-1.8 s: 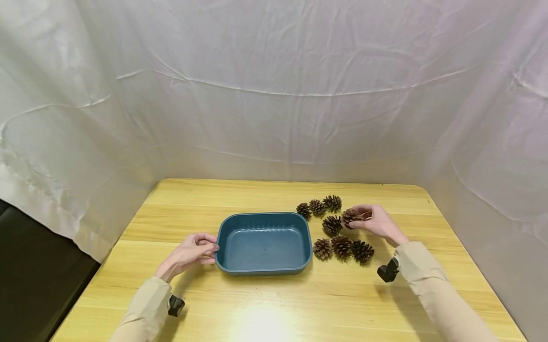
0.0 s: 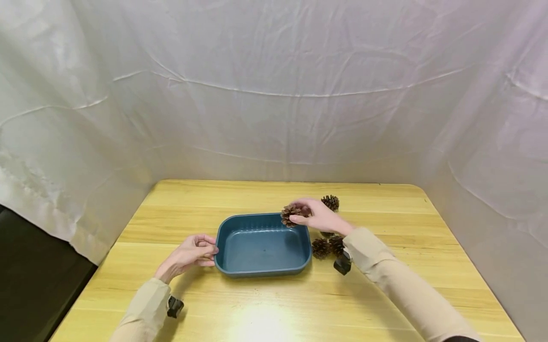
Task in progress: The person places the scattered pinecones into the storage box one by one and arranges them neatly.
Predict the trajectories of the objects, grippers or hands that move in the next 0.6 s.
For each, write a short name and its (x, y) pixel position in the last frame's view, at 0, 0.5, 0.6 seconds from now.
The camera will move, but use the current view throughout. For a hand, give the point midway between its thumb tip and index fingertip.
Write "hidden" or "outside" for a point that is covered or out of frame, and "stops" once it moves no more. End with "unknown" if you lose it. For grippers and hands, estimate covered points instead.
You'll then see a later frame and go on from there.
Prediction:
brown pinecone: (291, 217) (273, 216) (270, 217)
right hand: (290, 212) (273, 211) (271, 212)

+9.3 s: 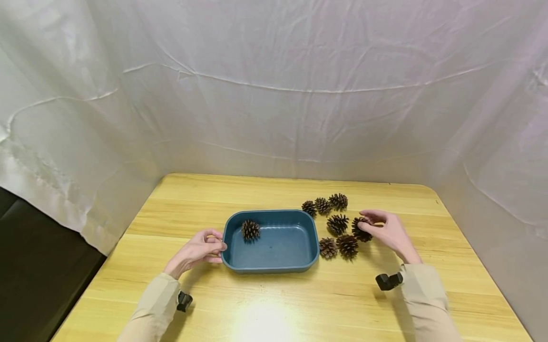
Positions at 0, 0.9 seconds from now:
brown pinecone: (362, 229) (338, 220)
right hand: (361, 218) (338, 212)

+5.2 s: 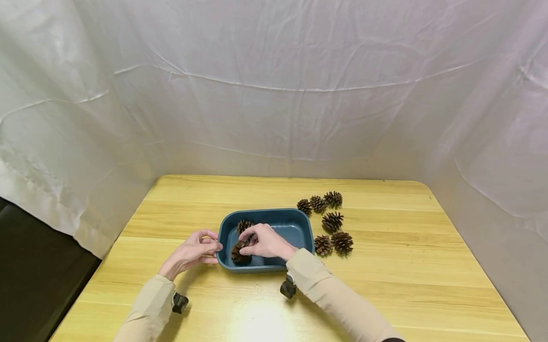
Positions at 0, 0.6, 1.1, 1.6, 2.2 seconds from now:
right hand: (241, 246) (244, 245) (247, 244) (255, 239) (277, 228)

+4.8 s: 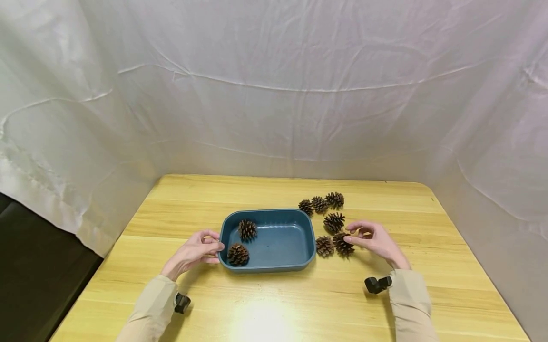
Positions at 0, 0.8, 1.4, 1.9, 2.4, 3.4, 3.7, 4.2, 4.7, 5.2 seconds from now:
brown pinecone: (343, 244) (344, 244) (344, 244) (345, 242) (345, 236) (339, 228) (335, 225) (323, 223) (312, 222) (295, 227)
right hand: (348, 235) (342, 236) (343, 237) (344, 234) (346, 229) (341, 221) (337, 217) (323, 214) (314, 217) (295, 225)

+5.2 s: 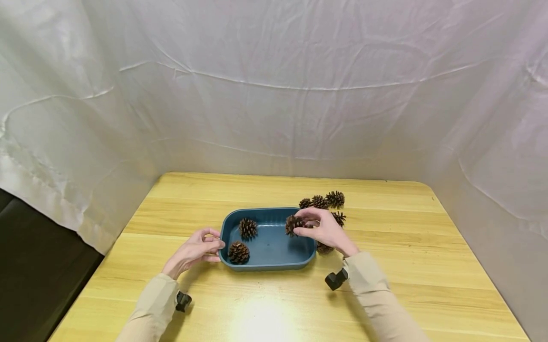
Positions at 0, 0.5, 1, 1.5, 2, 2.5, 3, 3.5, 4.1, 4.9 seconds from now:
brown pinecone: (295, 226) (283, 232) (274, 243) (267, 249) (259, 251) stops
right hand: (296, 223) (283, 230) (272, 238) (265, 244) (259, 248) (261, 249) (260, 249) (259, 250) (259, 249) (265, 243)

